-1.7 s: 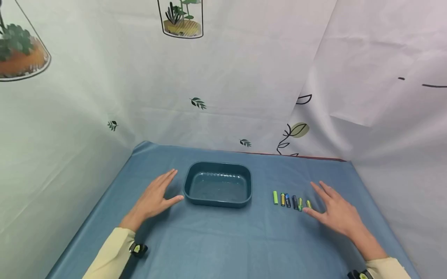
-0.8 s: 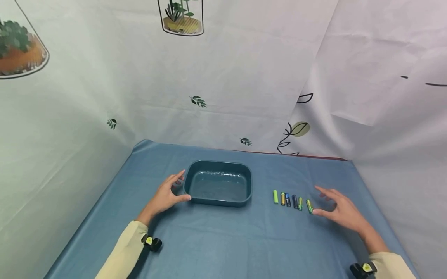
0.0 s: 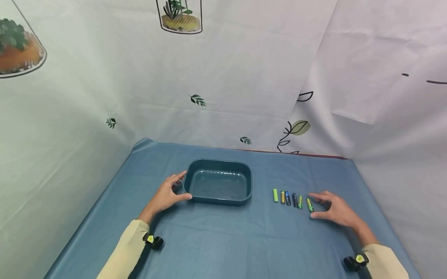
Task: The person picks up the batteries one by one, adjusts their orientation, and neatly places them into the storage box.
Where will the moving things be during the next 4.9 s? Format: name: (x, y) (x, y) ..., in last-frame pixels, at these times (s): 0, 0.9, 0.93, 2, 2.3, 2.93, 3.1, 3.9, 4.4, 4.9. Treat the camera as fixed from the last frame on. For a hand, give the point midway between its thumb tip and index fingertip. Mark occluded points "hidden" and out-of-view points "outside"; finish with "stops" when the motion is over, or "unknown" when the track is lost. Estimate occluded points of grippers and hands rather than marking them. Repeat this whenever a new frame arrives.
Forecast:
green and yellow battery: (309, 205) (310, 204) (310, 204) (295, 182) (286, 176) (262, 167) (255, 165) (230, 162) (214, 165) (206, 169)
right hand: (309, 207) (308, 208) (308, 208) (294, 185) (284, 179) (259, 170) (253, 168) (226, 165) (211, 167) (201, 172)

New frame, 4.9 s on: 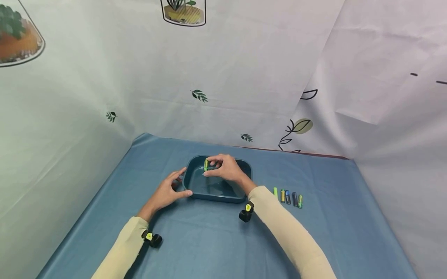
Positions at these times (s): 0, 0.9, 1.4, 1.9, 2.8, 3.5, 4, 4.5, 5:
green and yellow battery: (206, 166) (198, 170) (197, 173) (195, 175) stops
right hand: (201, 169) (192, 172) (191, 175) (189, 177) (190, 180) (191, 178) (191, 179) (191, 178) (198, 168)

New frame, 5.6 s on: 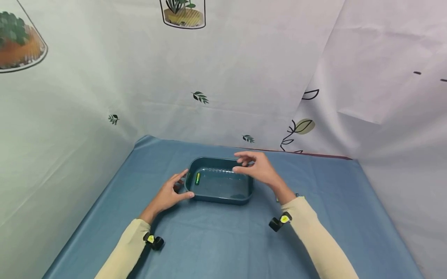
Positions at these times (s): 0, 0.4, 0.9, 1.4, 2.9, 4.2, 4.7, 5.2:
green and yellow battery: (303, 202) (303, 202) (303, 202) (303, 202) (303, 201) (290, 181) (273, 171) (254, 165)
right hand: (231, 164) (268, 165) (301, 180) (306, 195) (302, 204) (288, 183) (270, 174) (251, 168)

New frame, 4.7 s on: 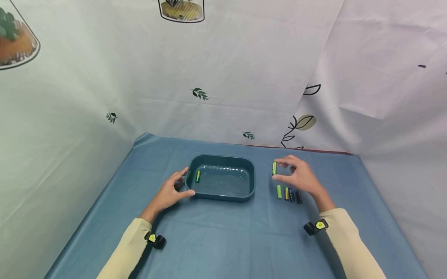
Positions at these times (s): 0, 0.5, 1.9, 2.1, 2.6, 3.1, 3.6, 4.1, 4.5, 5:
green and yellow battery: (275, 168) (255, 163) (216, 164) (213, 166) (206, 168) (204, 168) (204, 170) (202, 172) stops
right hand: (271, 171) (252, 166) (212, 167) (210, 168) (202, 171) (199, 172) (198, 172) (197, 174) stops

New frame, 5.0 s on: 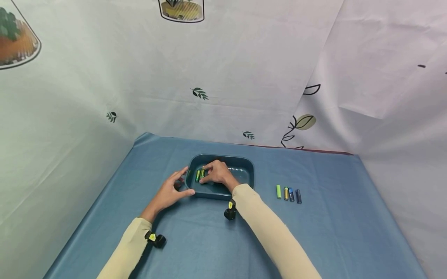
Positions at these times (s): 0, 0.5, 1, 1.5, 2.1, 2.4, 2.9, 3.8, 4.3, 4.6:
right hand: (196, 176) (197, 177) (197, 177) (198, 175) (207, 169) (229, 168) (283, 172) (302, 191) (300, 196) (298, 197)

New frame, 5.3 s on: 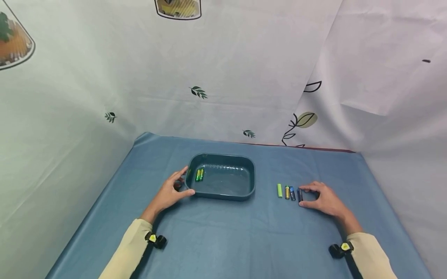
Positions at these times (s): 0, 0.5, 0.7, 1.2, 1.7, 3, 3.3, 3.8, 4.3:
dark navy battery: (300, 195) (302, 190) (302, 187) (291, 178) (275, 171) (235, 163) (229, 162) (219, 163) (211, 165)
right hand: (298, 198) (300, 194) (300, 190) (290, 180) (273, 173) (231, 166) (225, 165) (215, 165) (207, 167)

